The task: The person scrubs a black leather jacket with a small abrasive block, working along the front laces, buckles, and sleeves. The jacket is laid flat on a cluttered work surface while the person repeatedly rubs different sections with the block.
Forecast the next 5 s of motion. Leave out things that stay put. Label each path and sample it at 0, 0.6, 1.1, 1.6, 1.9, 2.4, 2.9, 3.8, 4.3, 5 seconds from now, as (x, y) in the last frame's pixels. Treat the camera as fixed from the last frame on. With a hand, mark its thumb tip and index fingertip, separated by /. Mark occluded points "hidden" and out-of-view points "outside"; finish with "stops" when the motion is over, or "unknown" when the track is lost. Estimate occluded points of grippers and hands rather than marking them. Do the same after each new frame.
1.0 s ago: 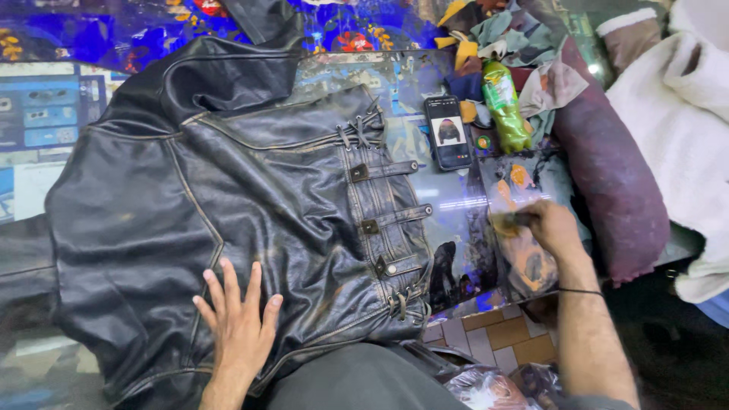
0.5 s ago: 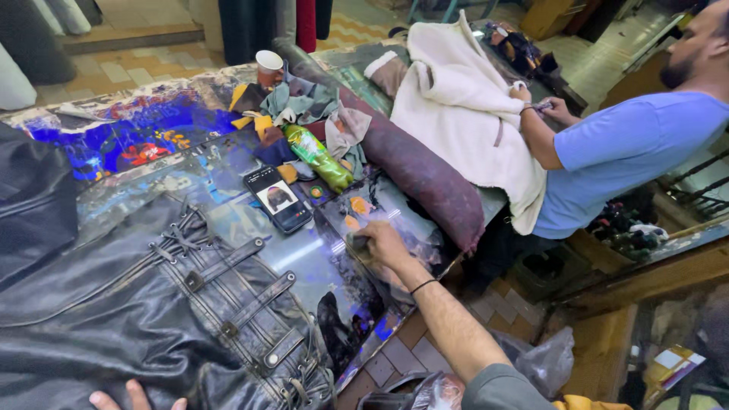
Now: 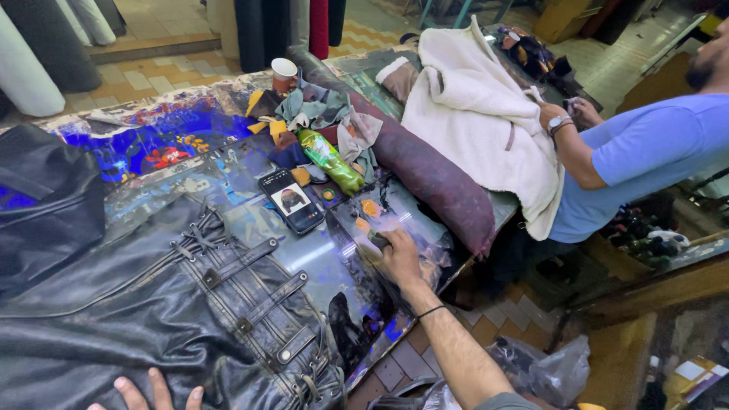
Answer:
black leather jacket: (131, 319) (131, 319) (134, 373) (117, 389) (84, 405) (80, 409) outside (119, 408) outside outside
small orange and grey abrasive block: (374, 243) (274, 340) outside (175, 393) outside outside outside outside outside outside
left hand: (200, 390)/(183, 378) outside outside outside outside outside outside outside outside outside
right hand: (385, 248)/(378, 238) (279, 346)/(278, 329) outside (176, 386)/(174, 368) outside outside outside outside outside outside

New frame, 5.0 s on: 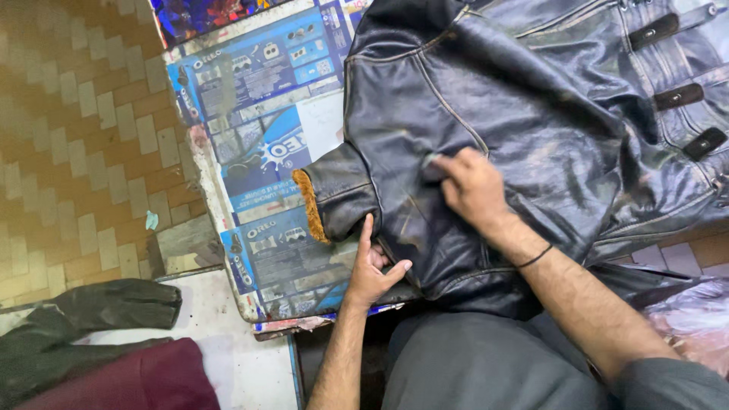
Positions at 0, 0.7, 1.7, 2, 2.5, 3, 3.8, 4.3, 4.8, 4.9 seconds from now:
black leather jacket: (524, 142) (531, 132) (528, 139) (525, 140) (511, 141) (501, 145) (489, 140) stops
small orange and grey abrasive block: (435, 167) (403, 180) (425, 247) (413, 194) (388, 178) (399, 236) (466, 250) (443, 259) (455, 265) (490, 229)
left hand: (409, 263)/(370, 213) (414, 262)/(371, 210) (413, 262)/(371, 208) (405, 251)/(364, 217) (346, 199)/(323, 198) (353, 195)/(325, 189) (408, 269)/(382, 253) (461, 291)/(450, 277) (457, 298)/(446, 273) (458, 298)/(443, 269)
right hand: (445, 184)/(435, 161) (414, 192)/(406, 169) (447, 245)/(419, 234) (432, 203)/(418, 183) (400, 188)/(385, 171) (430, 242)/(396, 239) (495, 249)/(460, 243) (468, 264)/(438, 259) (488, 255)/(461, 249) (513, 237)/(487, 227)

